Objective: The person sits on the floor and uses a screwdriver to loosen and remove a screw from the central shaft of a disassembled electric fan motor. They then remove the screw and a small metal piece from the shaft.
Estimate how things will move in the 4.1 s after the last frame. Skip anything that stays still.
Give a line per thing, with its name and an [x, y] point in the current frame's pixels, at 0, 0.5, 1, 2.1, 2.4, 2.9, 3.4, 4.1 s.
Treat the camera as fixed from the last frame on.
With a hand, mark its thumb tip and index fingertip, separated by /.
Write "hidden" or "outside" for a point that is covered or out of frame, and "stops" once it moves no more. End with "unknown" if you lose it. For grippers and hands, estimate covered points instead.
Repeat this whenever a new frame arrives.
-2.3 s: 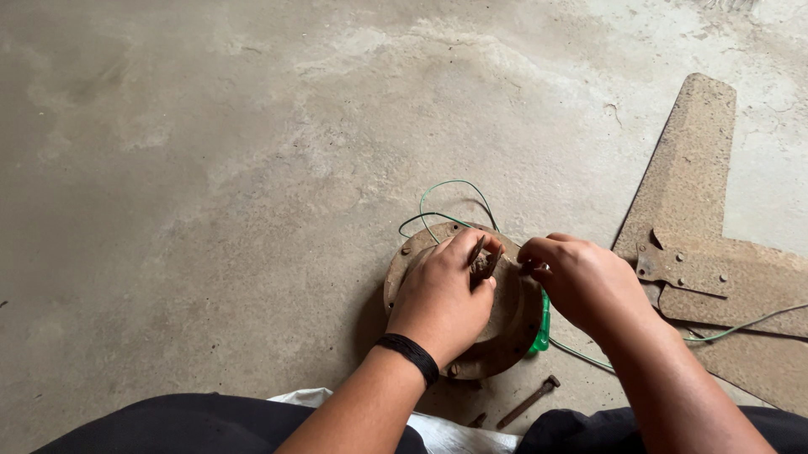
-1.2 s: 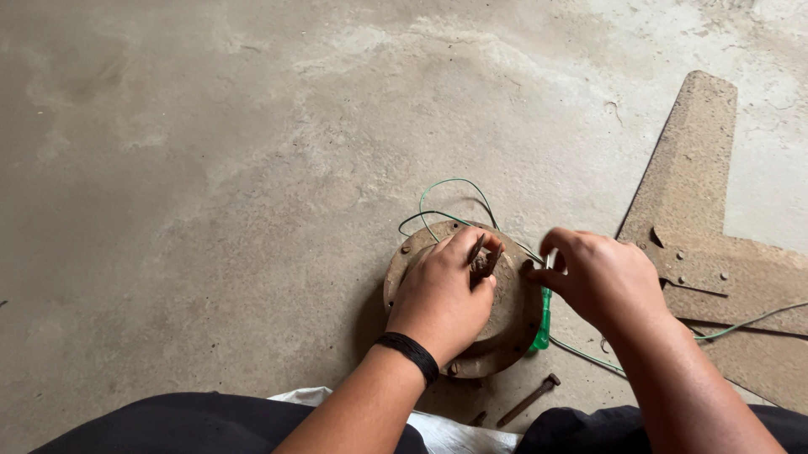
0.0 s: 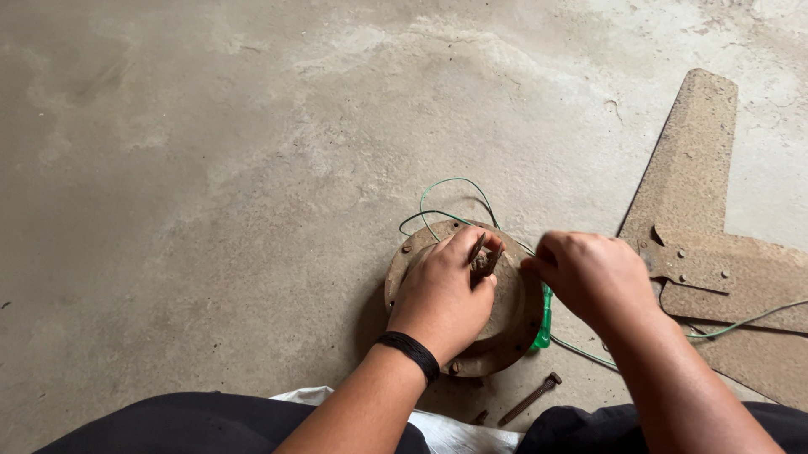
right hand: [533, 267]/[547, 262] [527, 263]/[555, 266] [524, 261]/[547, 257] [527, 259]/[534, 239] [526, 261]/[539, 254] [530, 255]/[542, 255] [530, 263]/[537, 259] [528, 262]/[552, 258]

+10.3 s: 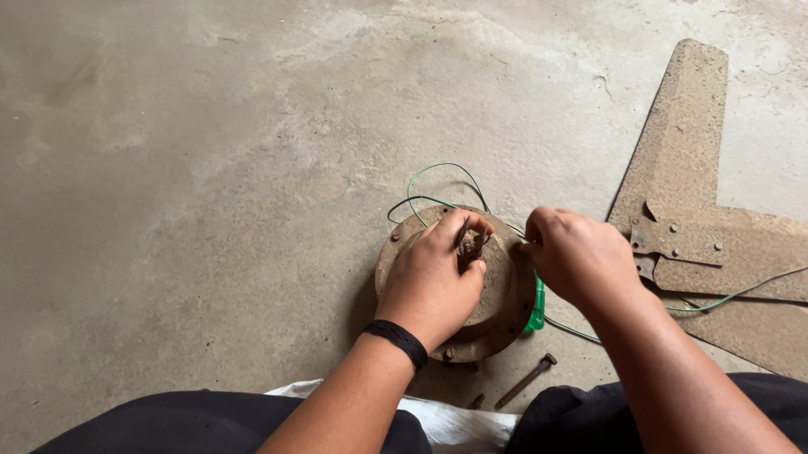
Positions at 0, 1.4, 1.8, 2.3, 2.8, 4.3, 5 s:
round rusty fan motor: [456, 284] [468, 307] [473, 304] [475, 305] [479, 320] [464, 302] [462, 304]
long rusty bolt: [526, 381] [575, 327] [543, 248] [545, 253] [545, 283] [435, 224] [435, 228]
left hand: [481, 264]/[482, 232] [483, 274]/[485, 221] [466, 255]/[484, 222] [474, 262]/[483, 219] [541, 283]/[541, 221] [413, 207]/[411, 185] [411, 210]/[409, 190]
right hand: [525, 248]/[538, 241] [594, 308]/[583, 299] [585, 261]/[580, 245] [586, 259]/[586, 241] [544, 269]/[555, 232] [473, 259]/[470, 225] [472, 259]/[467, 229]

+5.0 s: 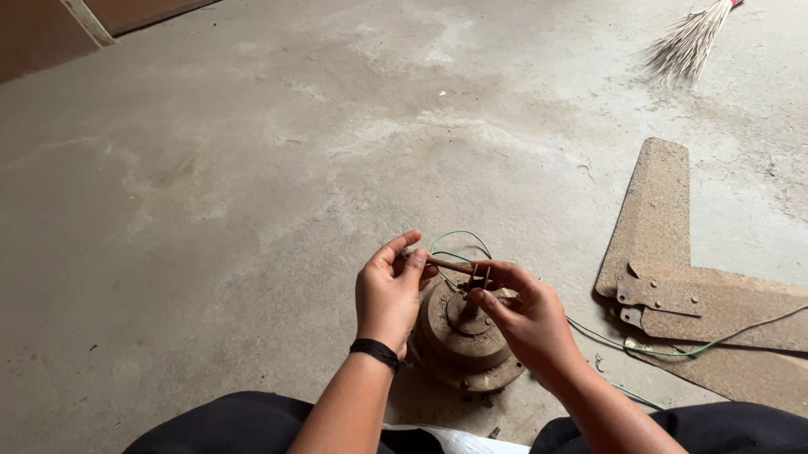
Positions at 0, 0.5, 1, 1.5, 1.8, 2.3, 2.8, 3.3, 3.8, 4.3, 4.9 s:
round rusty fan motor: [467, 333] [467, 330] [469, 330] [473, 330] [469, 328] [471, 329] [468, 326] [464, 328] [463, 321] [446, 297] [444, 299]
long rusty bolt: [442, 262] [442, 260] [454, 267] [476, 271] [496, 273] [509, 280] [515, 277] [510, 279] [510, 275] [487, 252] [486, 254]
small rusty screw: [516, 295] [516, 295] [516, 295] [516, 295] [516, 295] [516, 295] [516, 295] [516, 295] [516, 295] [491, 264] [482, 261]
left hand: [423, 251]/[421, 235] [425, 247]/[421, 238] [434, 254]/[438, 241] [449, 284]/[443, 245] [483, 296]/[468, 248] [498, 309]/[473, 244] [502, 297]/[479, 244] [495, 282]/[488, 264] [500, 279]/[491, 261] [469, 268]/[466, 239] [463, 261]/[461, 239]
right hand: [475, 293]/[471, 268] [474, 291]/[472, 266] [478, 293]/[483, 263] [488, 292]/[493, 269] [490, 290]/[493, 269] [502, 297]/[501, 270] [506, 291]/[498, 271] [505, 336]/[512, 334] [509, 391]/[530, 353] [493, 358]/[511, 329] [520, 361]/[523, 358]

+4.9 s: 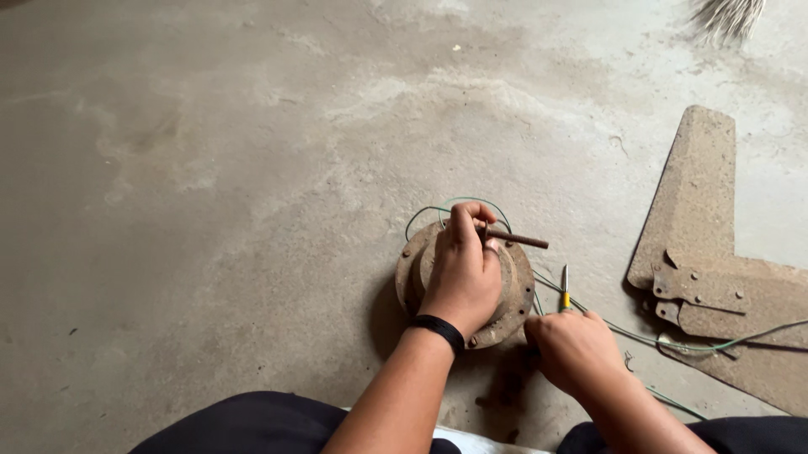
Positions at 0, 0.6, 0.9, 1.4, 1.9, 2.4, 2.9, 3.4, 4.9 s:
round rusty fan motor: [465, 285] [460, 279] [462, 279] [479, 309] [494, 324] [511, 321] [505, 295] [511, 295] [509, 304]
long rusty bolt: [514, 237] [503, 230] [503, 229] [530, 258] [541, 264] [557, 265] [567, 253] [567, 254] [570, 260]
small rusty screw: [509, 245] [504, 240] [507, 241] [535, 274] [545, 275] [558, 276] hidden hidden hidden
small metal nut: hidden [518, 284] [520, 279] [538, 307] [595, 261] [606, 265] [597, 257] [589, 259] [589, 262]
left hand: [487, 243]/[486, 219] [483, 235]/[472, 196] [489, 237]/[476, 214] [509, 262]/[493, 246] [543, 285]/[507, 236] [561, 299]/[550, 243] [563, 258]/[561, 254] [562, 258]/[562, 254] [562, 264]/[563, 261]
right hand: [538, 348]/[541, 345] [527, 277]/[511, 282] [527, 273]/[511, 279] [545, 299]/[532, 307] [604, 269]/[593, 255] [607, 274]/[598, 257] [611, 264]/[593, 250] [598, 268]/[587, 249] [622, 255]/[579, 250]

